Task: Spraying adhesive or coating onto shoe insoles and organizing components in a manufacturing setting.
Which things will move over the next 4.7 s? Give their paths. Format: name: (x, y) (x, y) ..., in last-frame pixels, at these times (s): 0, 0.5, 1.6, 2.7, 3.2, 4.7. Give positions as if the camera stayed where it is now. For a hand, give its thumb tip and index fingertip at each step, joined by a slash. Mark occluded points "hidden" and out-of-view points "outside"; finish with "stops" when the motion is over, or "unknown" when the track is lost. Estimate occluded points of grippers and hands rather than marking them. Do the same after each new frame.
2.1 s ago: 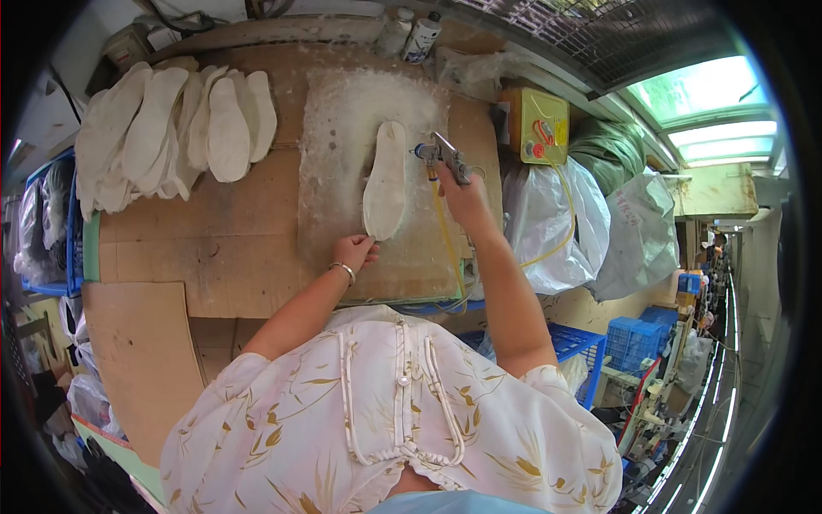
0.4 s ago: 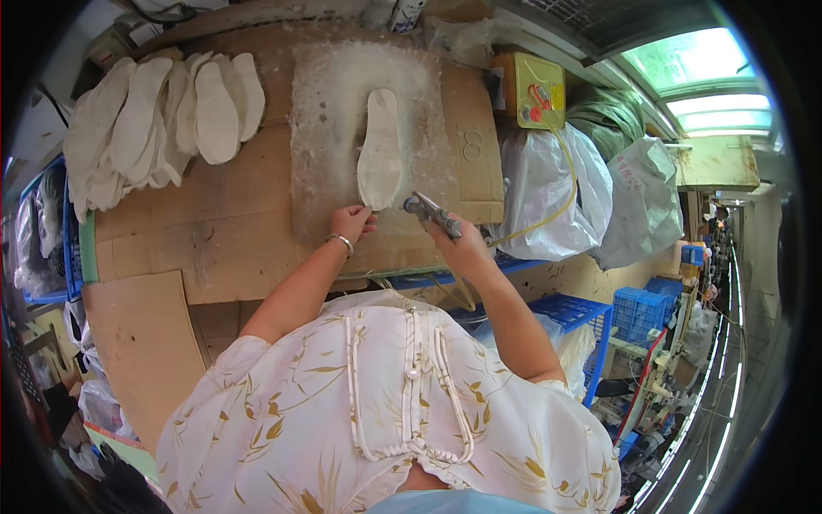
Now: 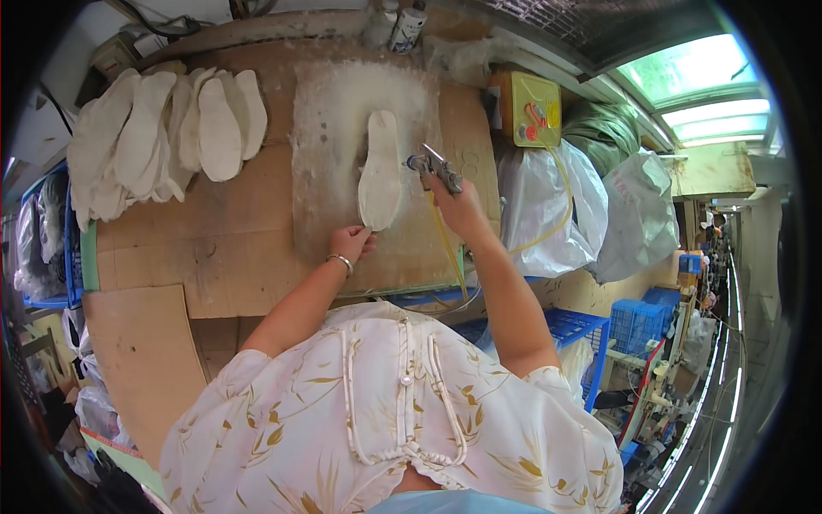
metal spray gun with yellow hose: (435, 168) (446, 136) (401, 204) (262, 270) (305, 260) (469, 246)
white shoe insole: (380, 171) (381, 172) (139, 287) (170, 468) (170, 464) hidden
white shoe insole: (218, 130) (218, 130) (218, 130) (218, 130) (218, 130) (278, 69)
left hand: (369, 229)/(371, 232) (370, 229)/(372, 233) (129, 339)/(129, 327) (199, 473)/(201, 472) (210, 475)/(209, 473) (286, 73)/(276, 78)
right hand: (429, 181)/(436, 192) (439, 146)/(441, 160) (413, 210)/(405, 213) (261, 272)/(273, 274) (306, 265)/(318, 266) (464, 262)/(457, 262)

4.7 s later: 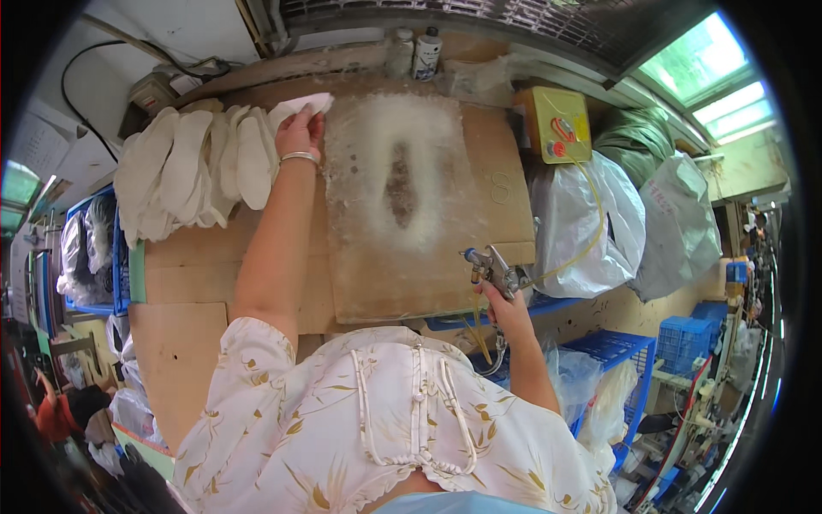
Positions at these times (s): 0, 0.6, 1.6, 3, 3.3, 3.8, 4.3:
metal spray gun with yellow hose: (493, 270) (505, 278) (447, 244) (444, 148) (454, 172) (460, 217) (448, 249)
white shoe insole: (301, 108) (402, 177) (397, 181) stops
left hand: (308, 111)/(300, 116) (400, 227)/(396, 229) (397, 235)/(398, 239) stops
right hand: (488, 286)/(482, 287) (497, 292)/(488, 296) (446, 259)/(457, 264) (439, 158)/(445, 172) (448, 184)/(457, 198) (456, 231)/(466, 241) (445, 263)/(456, 268)

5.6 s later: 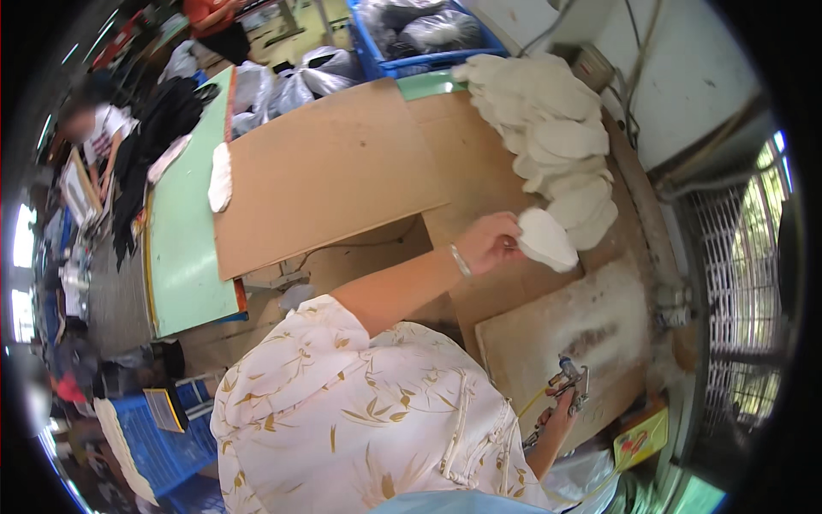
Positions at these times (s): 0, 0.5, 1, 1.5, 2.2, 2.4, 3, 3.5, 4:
metal spray gun with yellow hose: (570, 380) (481, 304) (442, 293) (460, 304) (539, 416) (535, 437) (542, 437) (558, 441) (561, 446)
white shoe insole: (547, 239) (234, 105) (225, 148) (227, 166) (250, 168) (250, 168) hidden hidden hidden
white shoe insole: (581, 204) (581, 204) (581, 204) (581, 204) (581, 204) (581, 204) (645, 270) (573, 329) (640, 332)
left hand: (515, 230)/(522, 227) (238, 111)/(241, 107) (238, 177)/(238, 176) (240, 205)/(241, 208) (531, 221)/(524, 219) (541, 218)/(535, 218) (634, 272)/(632, 269) (535, 344)/(533, 342) (634, 326)/(634, 322)
right hand: (572, 392)/(565, 387) (479, 313)/(475, 317) (440, 298)/(435, 311) (458, 312)/(452, 322) (529, 417)/(521, 417) (524, 441)/(520, 438) (528, 441)/(525, 439) (549, 443)/(544, 437) (554, 447)/(544, 441)

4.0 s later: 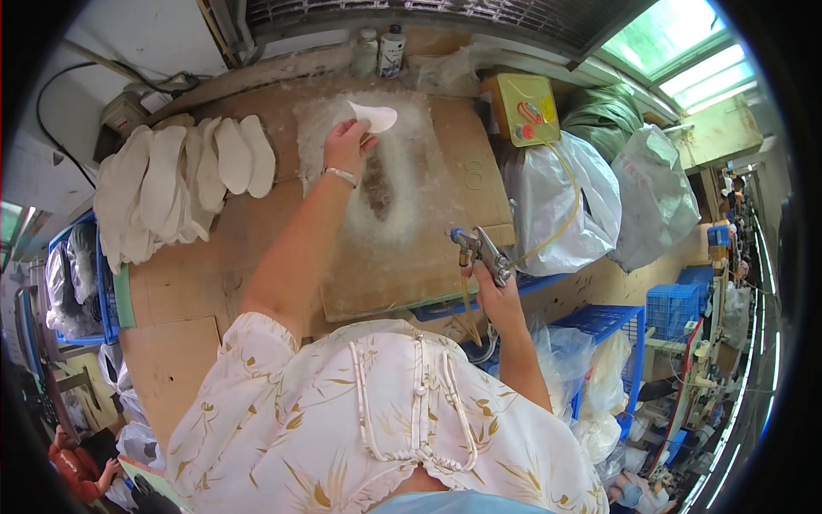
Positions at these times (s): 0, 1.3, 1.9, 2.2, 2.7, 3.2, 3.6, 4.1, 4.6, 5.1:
metal spray gun with yellow hose: (482, 252) (431, 242) (423, 205) (421, 183) (413, 143) (421, 138) (430, 168) (434, 208) (422, 238) (430, 204)
white shoe insole: (374, 118) (381, 178) stops
left hand: (363, 128)/(361, 125) (376, 230)/(377, 231) stops
right hand: (478, 264)/(469, 271) (431, 256)/(441, 261) (421, 217)/(431, 225) (418, 195)/(429, 204) (410, 155)/(418, 165) (416, 149)/(424, 159) (426, 179)/(433, 189) (431, 220)/(441, 230) (419, 253)/(431, 256) (427, 219)/(437, 224)

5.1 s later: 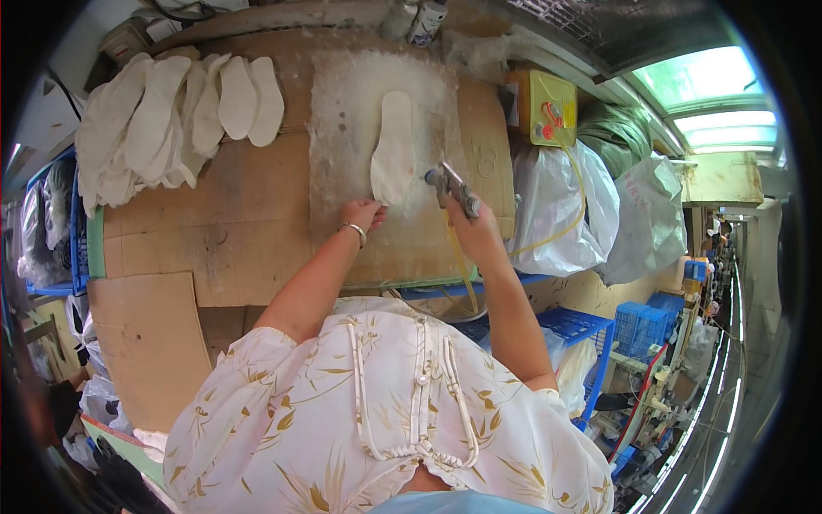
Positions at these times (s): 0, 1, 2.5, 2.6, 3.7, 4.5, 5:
metal spray gun with yellow hose: (452, 188) (455, 201) (298, 308) (307, 299) (471, 233) (506, 254) (454, 222)
white shoe insole: (393, 149) (337, 150) (148, 424) stops
white shoe insole: (236, 99) (236, 99) hidden hidden (258, 81) (389, 141) (385, 142)
left hand: (380, 203)/(382, 206) (304, 184)/(303, 181) (179, 412)/(184, 411) (177, 403)/(180, 402) (261, 87)/(260, 85) (380, 189)/(379, 190) (380, 192)/(379, 199)
right hand: (448, 202)/(455, 209) (459, 206)/(452, 207) (302, 318)/(308, 314) (309, 310)/(317, 306) (476, 243)/(465, 245) (503, 265)/(492, 264) (454, 240)/(459, 240)

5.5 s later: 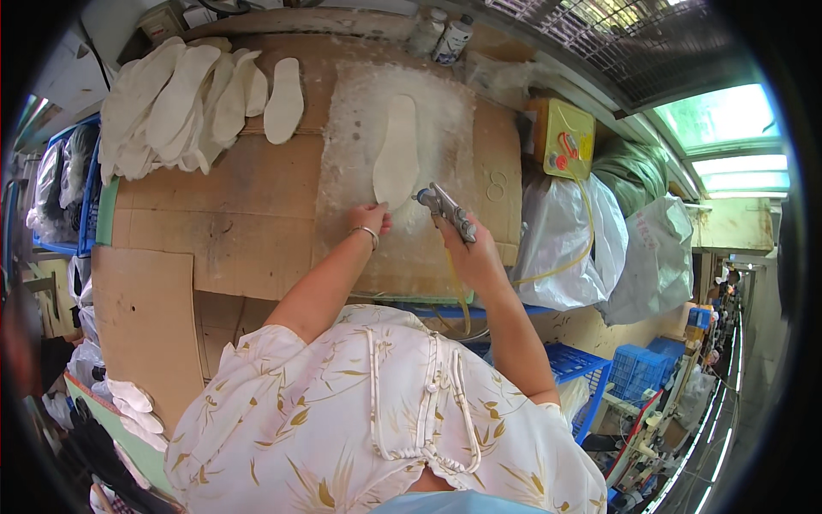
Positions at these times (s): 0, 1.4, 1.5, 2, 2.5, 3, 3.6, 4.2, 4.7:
metal spray gun with yellow hose: (446, 209) (448, 111) (449, 113) (455, 144) (457, 188) (438, 220) (456, 139) (476, 240) (372, 268)
white shoe insole: (397, 153) (397, 154) (397, 155) (396, 154) (396, 153) (396, 153) (399, 153) (337, 163) (107, 324)
left hand: (386, 204)/(385, 211) (388, 207)/(387, 214) (388, 207)/(387, 214) (386, 206)/(386, 213) (386, 207)/(386, 211) (384, 207)/(385, 210) (388, 207)/(389, 210) (321, 181)/(318, 181) (101, 342)/(99, 335)
right hand: (443, 227)/(452, 234) (441, 122)/(444, 138) (443, 123)/(447, 139) (448, 156)/(453, 172) (450, 200)/(454, 212) (433, 233)/(442, 240) (448, 155)/(449, 167) (488, 248)/(478, 244) (381, 279)/(379, 276)

